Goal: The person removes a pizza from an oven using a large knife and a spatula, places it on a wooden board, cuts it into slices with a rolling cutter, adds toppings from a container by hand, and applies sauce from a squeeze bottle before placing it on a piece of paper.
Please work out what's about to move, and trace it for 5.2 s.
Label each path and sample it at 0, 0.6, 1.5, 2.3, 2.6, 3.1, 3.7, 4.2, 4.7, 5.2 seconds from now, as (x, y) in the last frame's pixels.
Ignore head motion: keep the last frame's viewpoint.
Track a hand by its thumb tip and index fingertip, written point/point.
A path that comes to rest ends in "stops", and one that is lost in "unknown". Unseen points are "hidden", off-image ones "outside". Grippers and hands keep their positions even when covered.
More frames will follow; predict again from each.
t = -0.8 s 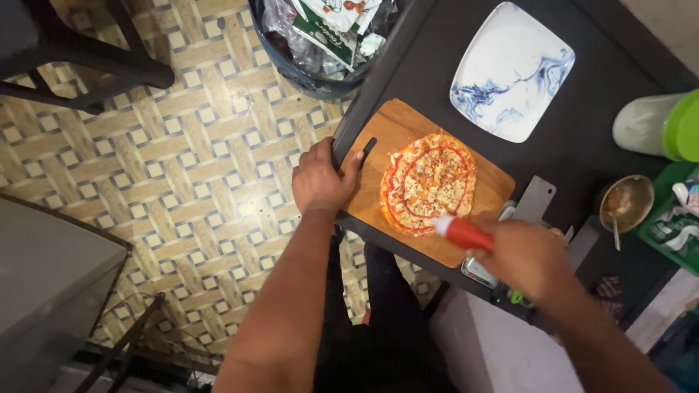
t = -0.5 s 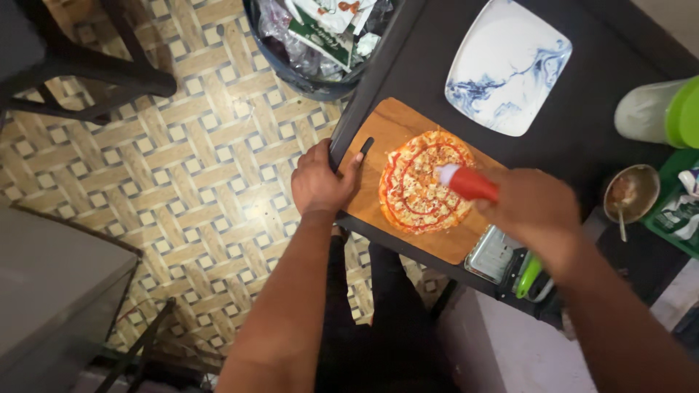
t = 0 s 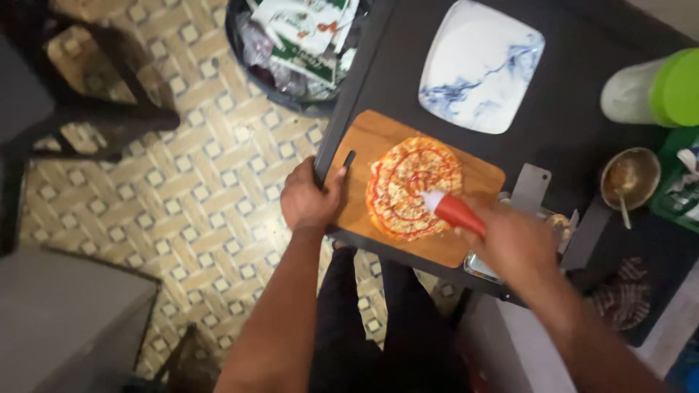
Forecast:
red squeeze bottle with translucent cap: (455, 212) outside outside stops
white paper sheet with green print: hidden hidden outside outside outside outside outside (508, 66) (497, 60) (513, 61)
dark striped cloth: (623, 295) (631, 296) (640, 297) (612, 301) stops
left hand: (344, 169)/(313, 156) (481, 156)/(470, 127) (693, 348)/outside outside outside outside (641, 374)/(632, 306) (445, 42)/(439, 11) (436, 33)/(426, 2) (381, 97)/(362, 85)
right hand: (464, 231)/(473, 199) outside (671, 328)/(680, 329) outside outside outside outside (516, 132)/(511, 142) (500, 142)/(500, 149) (490, 203)/(507, 191)

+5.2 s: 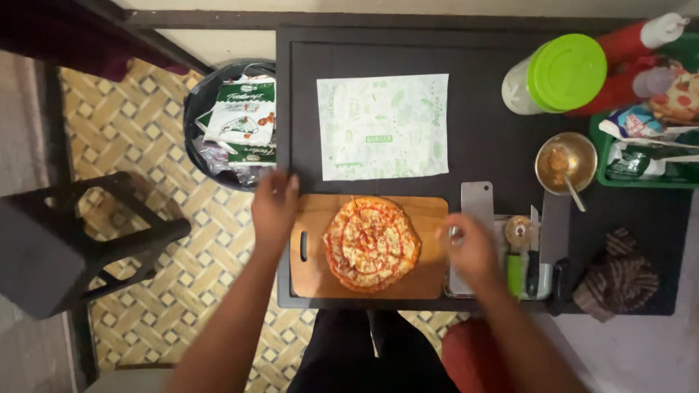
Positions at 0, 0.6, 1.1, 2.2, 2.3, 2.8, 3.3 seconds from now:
small round pizza: (371, 243) (371, 243) (370, 250) (391, 164) (387, 145) (380, 129) (383, 124)
wooden cutting board: (369, 247) (370, 246) (365, 253) (398, 201) (397, 202) (378, 252) (347, 246)
left hand: (299, 183)/(282, 177) (302, 264)/(291, 267) (281, 283)/(293, 279) (318, 224)/(329, 227) (318, 224)/(329, 226) (304, 277)/(315, 278) (288, 273)/(250, 256)
right hand: (439, 232)/(452, 215) (438, 287)/(443, 258) (447, 285)/(453, 262) (380, 215)/(438, 180) (376, 197)/(435, 161) (374, 183)/(431, 149) (420, 169)/(426, 176)

